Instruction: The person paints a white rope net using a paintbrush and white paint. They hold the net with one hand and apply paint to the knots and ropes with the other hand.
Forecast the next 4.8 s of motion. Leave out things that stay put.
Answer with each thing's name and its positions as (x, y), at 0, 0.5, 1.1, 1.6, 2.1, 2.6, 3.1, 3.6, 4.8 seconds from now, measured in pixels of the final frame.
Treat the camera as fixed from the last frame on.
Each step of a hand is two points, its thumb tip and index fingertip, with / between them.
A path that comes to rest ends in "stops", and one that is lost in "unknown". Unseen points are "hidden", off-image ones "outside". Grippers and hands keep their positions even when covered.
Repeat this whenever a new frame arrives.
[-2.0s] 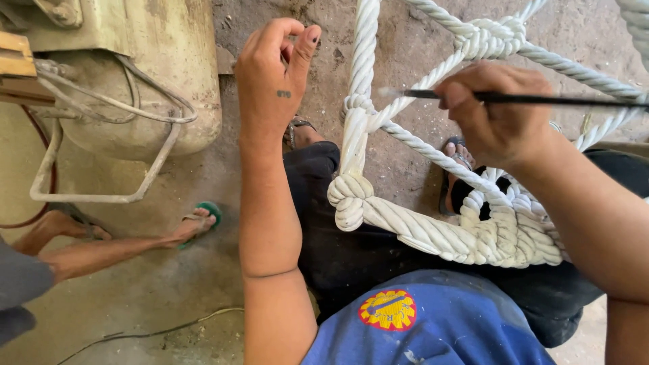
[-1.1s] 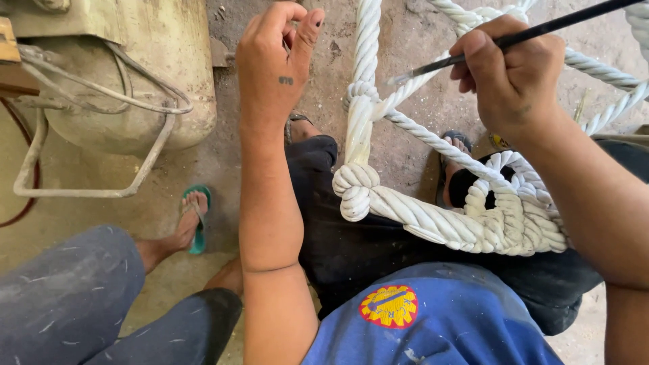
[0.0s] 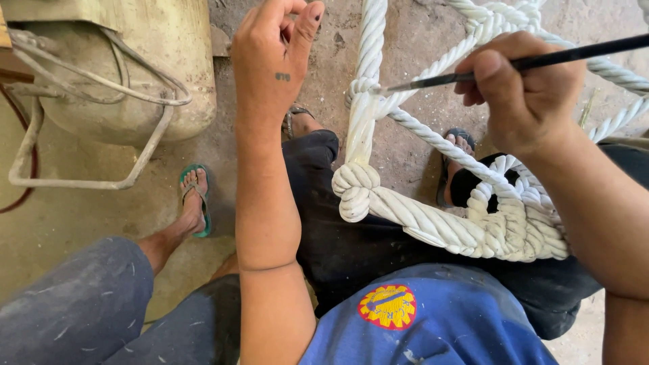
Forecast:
thin black paintbrush: (527, 63) (517, 110) outside (571, 286) (609, 255) outside outside outside outside
white knotted rope net: (492, 93) (492, 93) (508, 108) (514, 93) (501, 93) (488, 86) (514, 111) (523, 118) (519, 99)
left hand: (319, 12)/(306, 18) (310, 6)/(298, 18) (439, 266)/(436, 230) (452, 232)/(444, 226) (414, 252)/(406, 224) (407, 252)/(399, 220) (442, 256)/(433, 220) (461, 265)/(455, 233) (465, 269)/(452, 223)
right hand: (490, 52)/(465, 65) (449, 100)/(436, 97) outside (565, 271)/(556, 271) (564, 154)/(563, 153) (618, 157)/(614, 152) outside outside outside

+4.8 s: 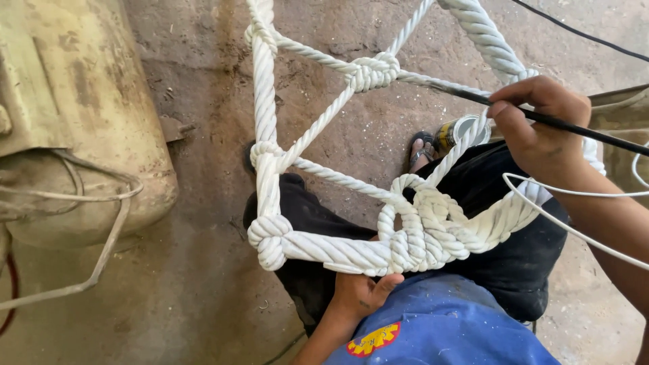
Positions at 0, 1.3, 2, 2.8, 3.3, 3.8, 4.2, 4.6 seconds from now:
thin black paintbrush: (553, 122) (498, 15) (492, 10) (496, 15) (502, 13) (508, 47) (522, 22) (514, 16)
white knotted rope net: (385, 122) (385, 112) (389, 110) (389, 109) (388, 108) (384, 111) (389, 115) (401, 118)
left hand: (401, 278)/(387, 237) (408, 271)/(404, 257) (408, 269)/(400, 265) (408, 269)/(400, 263) (409, 270)/(403, 257) (410, 269)/(408, 252) (400, 275)/(388, 242) (396, 199)/(385, 176)
right hand: (498, 101)/(491, 96) (462, 29)/(457, 35) (460, 25)/(449, 30) (483, 27)/(471, 33) (464, 25)/(458, 34) (434, 57)/(435, 66) (458, 53)/(452, 59) (443, 45)/(432, 49)

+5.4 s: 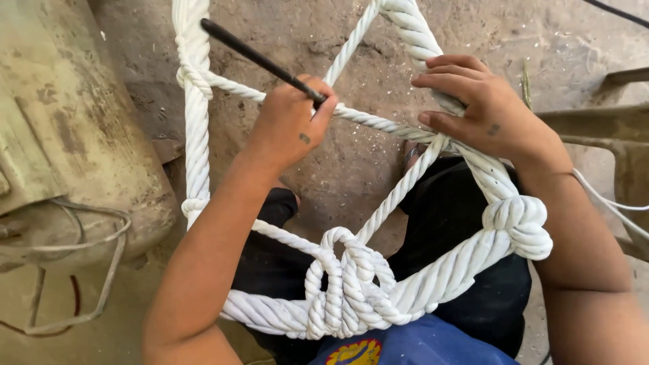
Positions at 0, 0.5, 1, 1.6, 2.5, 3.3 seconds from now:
thin black paintbrush: (276, 71) (236, 132) (277, 190) (210, 78) (230, 75) (386, 142)
white knotted rope net: (319, 157) (326, 154) (324, 159) (321, 160) (318, 161) (291, 208)
left hand: (333, 101)/(329, 107) (324, 118)/(324, 118) (325, 144)/(326, 144) (316, 109)/(314, 114) (341, 105)/(345, 117) (315, 176)/(320, 174)
right hand: (421, 123)/(412, 83) (418, 122)/(410, 81) (418, 121)/(410, 82) (411, 122)/(403, 85) (406, 124)/(399, 85) (318, 180)/(330, 162)

